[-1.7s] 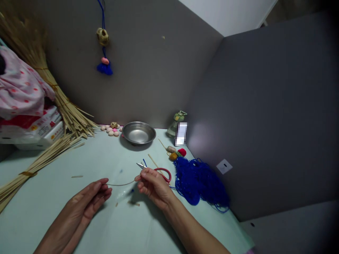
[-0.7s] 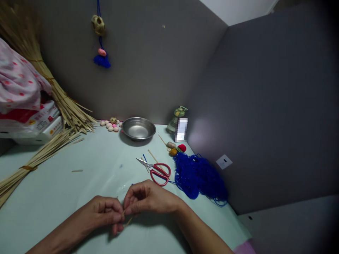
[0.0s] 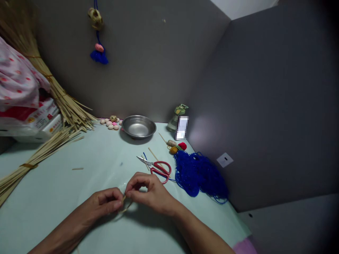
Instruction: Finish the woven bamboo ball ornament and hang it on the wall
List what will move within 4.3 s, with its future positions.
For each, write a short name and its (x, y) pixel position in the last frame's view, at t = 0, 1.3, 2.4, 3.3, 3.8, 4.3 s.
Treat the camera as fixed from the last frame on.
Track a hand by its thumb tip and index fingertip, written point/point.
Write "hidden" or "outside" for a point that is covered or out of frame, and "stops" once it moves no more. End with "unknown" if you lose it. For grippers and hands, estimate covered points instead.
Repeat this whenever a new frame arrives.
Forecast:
thin bamboo strip: (125, 205) (128, 201) (126, 204) (124, 193) (127, 192) (128, 194)
left hand: (126, 200)/(119, 209) (128, 204)/(127, 215) (128, 205)/(123, 215) (124, 194)/(124, 202) (125, 195)/(125, 201) (127, 198)/(127, 203)
right hand: (125, 194)/(127, 196) (132, 196)/(131, 198) (127, 202)/(129, 202) (124, 195)/(129, 191) (129, 193)/(128, 190) (128, 194)/(132, 184)

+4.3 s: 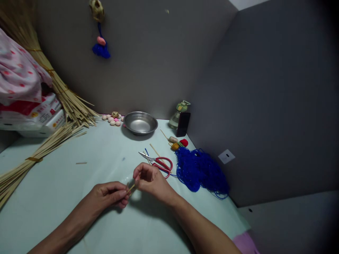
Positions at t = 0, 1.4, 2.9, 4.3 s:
thin bamboo strip: (131, 188) (128, 192) (133, 194) (117, 172)
left hand: (130, 191)/(129, 196) (130, 192)/(126, 205) (129, 192)/(133, 193) (113, 178)/(111, 177)
right hand: (131, 187)/(135, 178) (122, 190)/(128, 191) (125, 187)/(131, 185) (163, 166)/(159, 166)

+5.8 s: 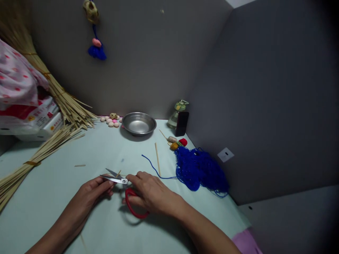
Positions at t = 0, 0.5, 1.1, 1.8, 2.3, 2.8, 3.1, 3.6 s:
thin bamboo strip: (117, 176) (114, 175) (113, 175) (113, 172) (119, 176) (133, 192) (117, 182) (94, 166)
red-handled scissors: (129, 188) (139, 177) (137, 185) stops
green thread spool: (180, 144) (180, 144) (173, 145) (162, 146) (134, 170) (134, 166) (141, 162) (148, 160)
left hand: (118, 180)/(117, 182) (114, 180)/(110, 180) (112, 180)/(109, 178) (113, 178)/(111, 175) (115, 178)/(116, 180) (129, 194)/(127, 206) (113, 184)/(114, 187) (94, 167)/(92, 170)
right hand: (125, 201)/(125, 184) (136, 184)/(142, 176) (177, 140)/(179, 140) (164, 140)/(160, 140) (137, 165)/(134, 164) (138, 164)/(137, 163) (143, 159)/(142, 155) (149, 156)/(151, 156)

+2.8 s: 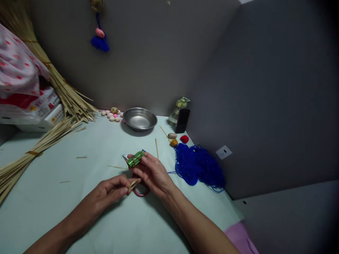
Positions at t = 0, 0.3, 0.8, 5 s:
thin bamboo strip: (135, 183) (119, 174) (97, 158) hidden
red-handled scissors: (139, 180) (139, 180) (139, 180) (145, 170)
green thread spool: (136, 159) (142, 156) (149, 154) (151, 150)
left hand: (131, 185)/(128, 196) (115, 175)/(116, 178) (97, 159)/(95, 161) unknown
right hand: (140, 157)/(139, 157) (145, 153)/(144, 149) (150, 150)/(152, 150) (150, 174)/(149, 166)

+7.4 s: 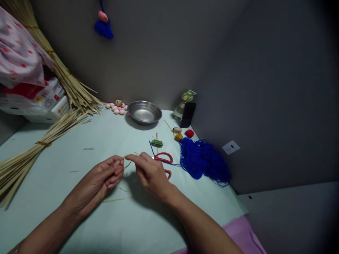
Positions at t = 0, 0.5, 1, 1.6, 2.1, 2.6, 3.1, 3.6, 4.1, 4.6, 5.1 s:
thin bamboo strip: (127, 163) (126, 161) (138, 181) (132, 165) (115, 152) (126, 157) (128, 162) (129, 163) (123, 169) (127, 161) (112, 151)
length of green thread: (123, 188) hidden hidden hidden (130, 157) (132, 155) (135, 153) (138, 155) (132, 163) (124, 172) (116, 174)
left hand: (126, 162)/(122, 167) (126, 162)/(124, 168) (135, 178)/(135, 188) (129, 166)/(127, 174) (113, 153)/(115, 155) (125, 159)/(129, 162) (130, 163)/(129, 167) (130, 166)/(131, 167) (126, 162)/(125, 167) (124, 160)/(124, 166) (106, 156)/(108, 153)
right hand: (138, 168)/(124, 158) (126, 172)/(122, 173) (133, 162)/(135, 167) (138, 159)/(137, 162) (151, 156)/(147, 158) (130, 166)/(126, 157) (127, 169)/(121, 167) (130, 167)/(123, 169) (125, 179)/(128, 185) (124, 169)/(128, 166) (129, 173)/(135, 173)

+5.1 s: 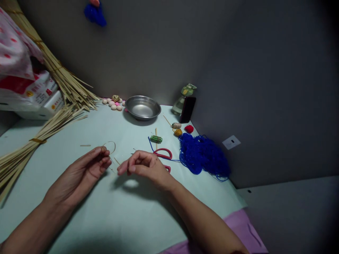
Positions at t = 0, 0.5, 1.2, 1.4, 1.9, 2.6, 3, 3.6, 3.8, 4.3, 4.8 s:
thin bamboo strip: (109, 147) (124, 155) (94, 140) (115, 150) (129, 164) stops
length of green thread: (113, 171) (134, 150) (103, 183) (101, 191) (105, 195) stops
left hand: (102, 153)/(104, 150) (124, 159)/(124, 160) (89, 147)/(89, 144) (112, 152)/(111, 155) (128, 163)/(129, 170) (127, 163)/(127, 171) (127, 162)/(130, 166) (128, 167)/(130, 165) (128, 166)/(130, 165) (125, 160)/(131, 162) (127, 164)/(126, 169)
right hand: (126, 170)/(132, 169) (112, 175)/(123, 166) (140, 221)/(140, 214) (126, 166)/(130, 162) (128, 159)/(132, 163) (126, 162)/(128, 164) (128, 162)/(130, 167) (129, 163)/(131, 166) (128, 163)/(131, 166) (128, 163)/(131, 166) (135, 150)/(130, 150)

